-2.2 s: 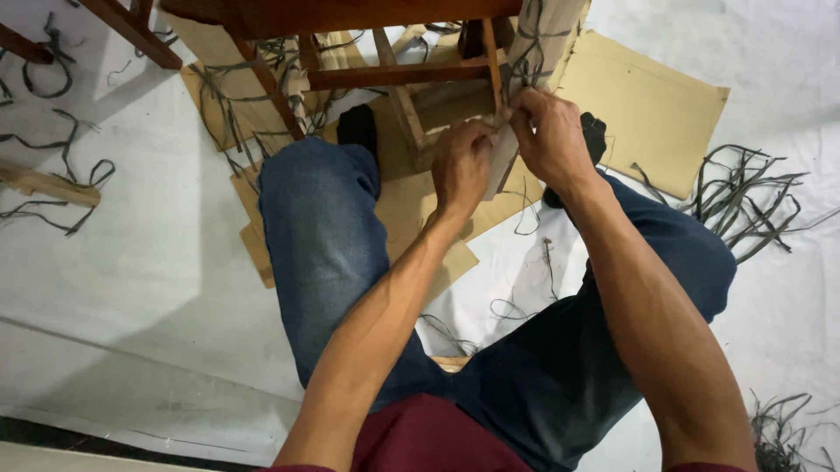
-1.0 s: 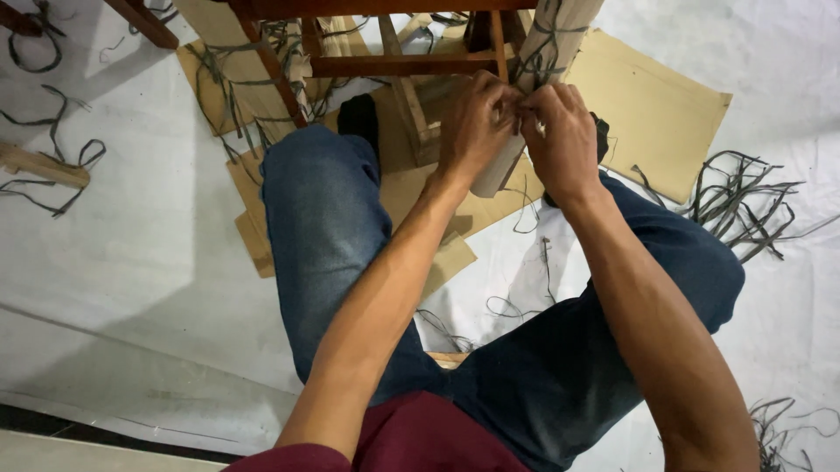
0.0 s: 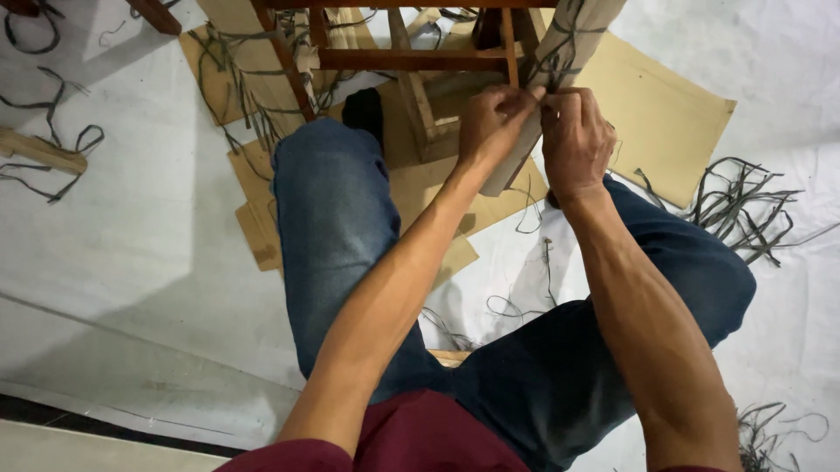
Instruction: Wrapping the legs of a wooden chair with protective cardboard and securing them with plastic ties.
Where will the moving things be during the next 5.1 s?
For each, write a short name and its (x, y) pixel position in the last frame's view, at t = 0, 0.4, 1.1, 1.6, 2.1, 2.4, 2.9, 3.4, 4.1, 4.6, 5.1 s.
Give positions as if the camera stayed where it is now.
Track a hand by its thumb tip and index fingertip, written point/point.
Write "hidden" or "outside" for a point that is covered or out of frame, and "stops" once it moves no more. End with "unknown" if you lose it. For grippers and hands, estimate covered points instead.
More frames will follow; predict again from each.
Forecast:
long folded cardboard strip: hidden hidden hidden (406, 262) (411, 258) (407, 259) (408, 269) (407, 269) (384, 285) hidden hidden
left hand: (540, 94)/(528, 108) (527, 98)/(526, 99) (484, 108)/(484, 107) (452, 235)/(443, 230) (442, 263)/(435, 255) (437, 267)/(428, 257) (439, 281)/(430, 268) (439, 286)/(429, 269) (449, 288)/(439, 270) (498, 309)/(493, 291) (501, 282)/(500, 273)
right hand: (546, 103)/(552, 104) (539, 111)/(545, 112) (667, 119)/(685, 97) (693, 113)/(727, 90) (645, 98)/(666, 82) (644, 101)/(665, 86) (626, 110)/(639, 91) (611, 115)/(622, 96) (611, 111)/(626, 97) (575, 82)/(583, 61) (586, 114)/(601, 92)

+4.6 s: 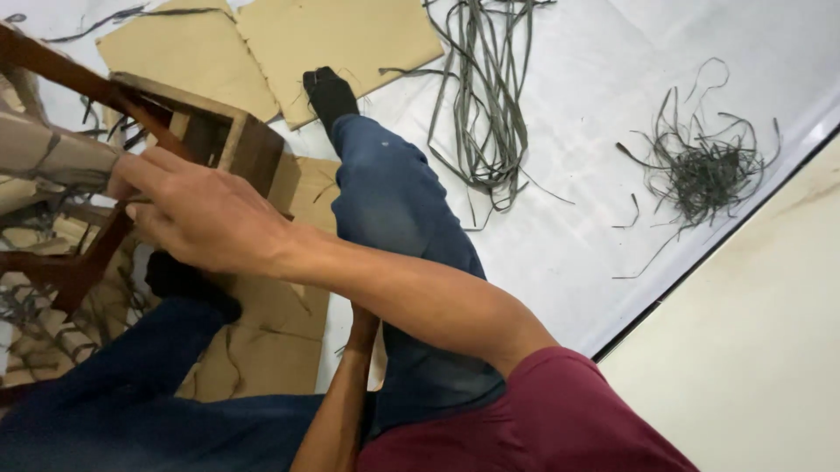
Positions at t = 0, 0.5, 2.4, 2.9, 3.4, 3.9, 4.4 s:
tangled bunch of dark plastic ties: hidden hidden (60, 347) (60, 347) (89, 377) (140, 443) (122, 468)
left hand: (439, 282)/(426, 271) (421, 261)/(415, 253) (131, 386)/(95, 412) (209, 287)/(180, 287) (180, 344)/(165, 345) (257, 398)/(258, 398) (158, 458)/(157, 457)
right hand: (135, 209)/(122, 188) (167, 223)/(153, 198) (367, 323)/(353, 312) unknown

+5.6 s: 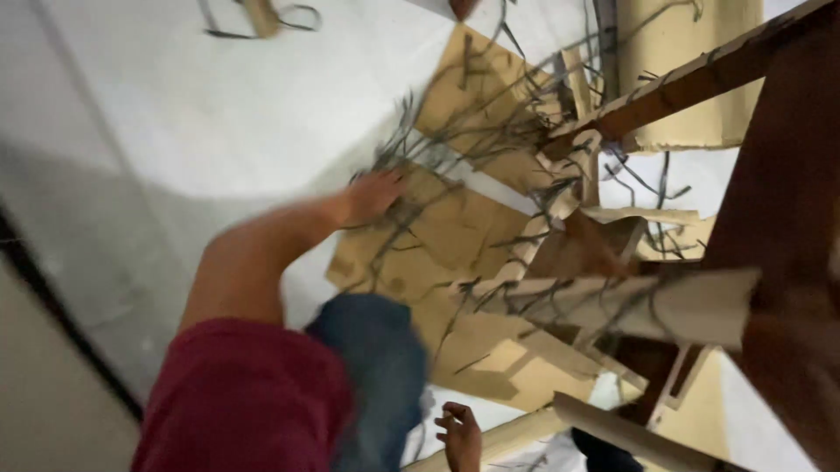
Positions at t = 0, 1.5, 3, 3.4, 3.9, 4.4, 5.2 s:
tangled bunch of dark plastic ties: (427, 177) outside outside stops
left hand: (390, 208)/(405, 184) outside outside (643, 471)/(684, 427) outside/(667, 444) outside/(688, 429) outside
right hand: (448, 412)/(447, 405) outside outside outside outside outside outside

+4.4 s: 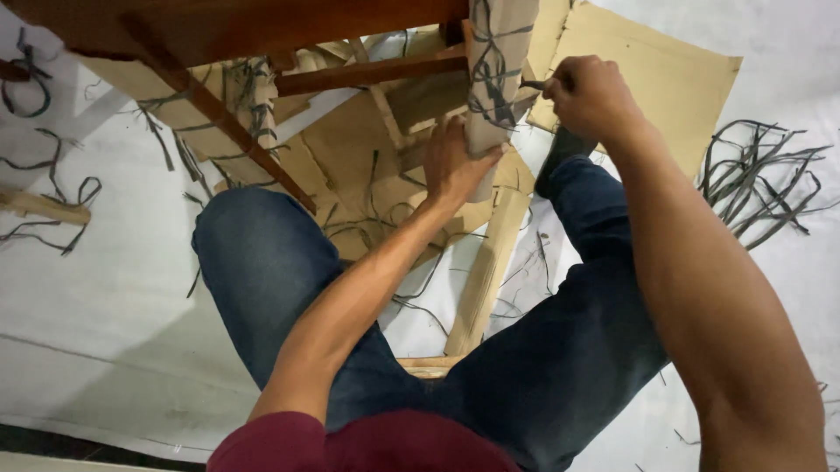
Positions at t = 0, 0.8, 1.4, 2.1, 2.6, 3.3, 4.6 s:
dark plastic tie: (535, 85) (524, 66) (524, 64) (533, 65) (522, 96) (497, 123) (491, 130)
left hand: (504, 148)/(466, 121) (492, 103)/(464, 67) (494, 111)/(462, 87) (499, 120)/(468, 100) (462, 99)/(455, 84) (497, 120)/(466, 122) (491, 82)/(464, 62)
right hand: (554, 84)/(553, 85) (523, 52)/(523, 35) (526, 40)/(537, 42) (537, 39)/(548, 40) (563, 83)/(553, 88) (514, 133)/(507, 127) (494, 156)/(507, 152)

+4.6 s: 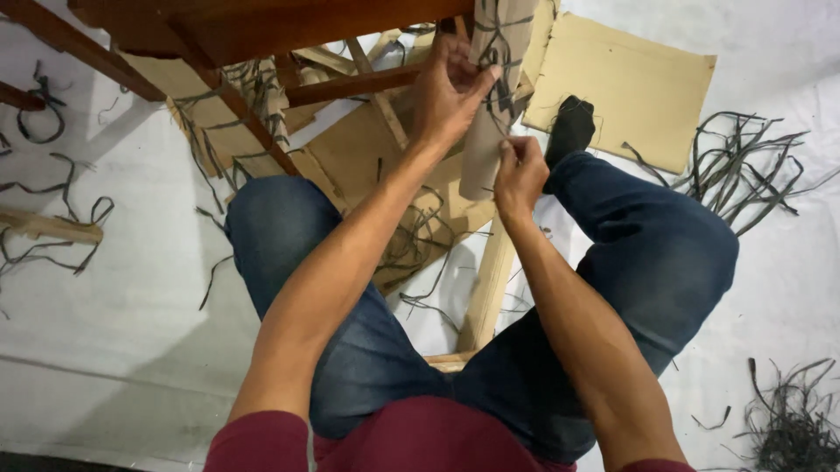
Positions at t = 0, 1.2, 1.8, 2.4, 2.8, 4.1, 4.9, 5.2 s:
dark plastic tie: (496, 118) (499, 119) (495, 108) (489, 112) (491, 122) (468, 138) stops
left hand: (497, 70)/(471, 54) (502, 77)/(470, 39) (458, 67)/(463, 54) (466, 107)/(467, 102) (452, 120)/(448, 123) (459, 154)/(451, 158) (467, 161)/(463, 160) (469, 165)/(465, 161)
right hand: (499, 145)/(511, 141) (509, 136)/(515, 137) (532, 100)/(529, 88) (517, 108)/(507, 100) (557, 150)/(553, 148) (479, 140)/(478, 130) stops

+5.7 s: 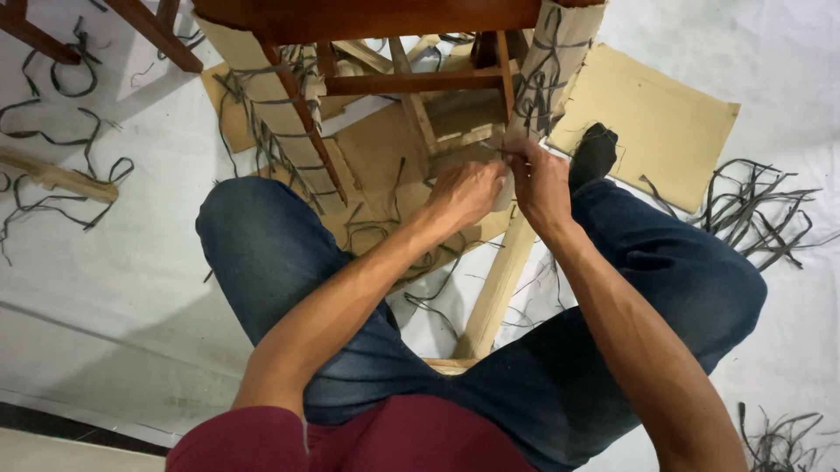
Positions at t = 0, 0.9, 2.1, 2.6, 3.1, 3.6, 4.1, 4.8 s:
left hand: (503, 180)/(498, 177) (504, 143)/(514, 133) (510, 143)/(508, 150) (482, 138)/(484, 144) (499, 144)/(490, 145) (510, 145)/(495, 145) (511, 147)/(499, 142) (488, 137)/(476, 142)
right hand: (513, 155)/(507, 149) (514, 155)/(511, 147) (523, 148)/(528, 144) (538, 147)/(543, 152) (533, 145)/(536, 151) (526, 142)/(529, 141) (518, 148)/(520, 139) (528, 149)/(532, 151)

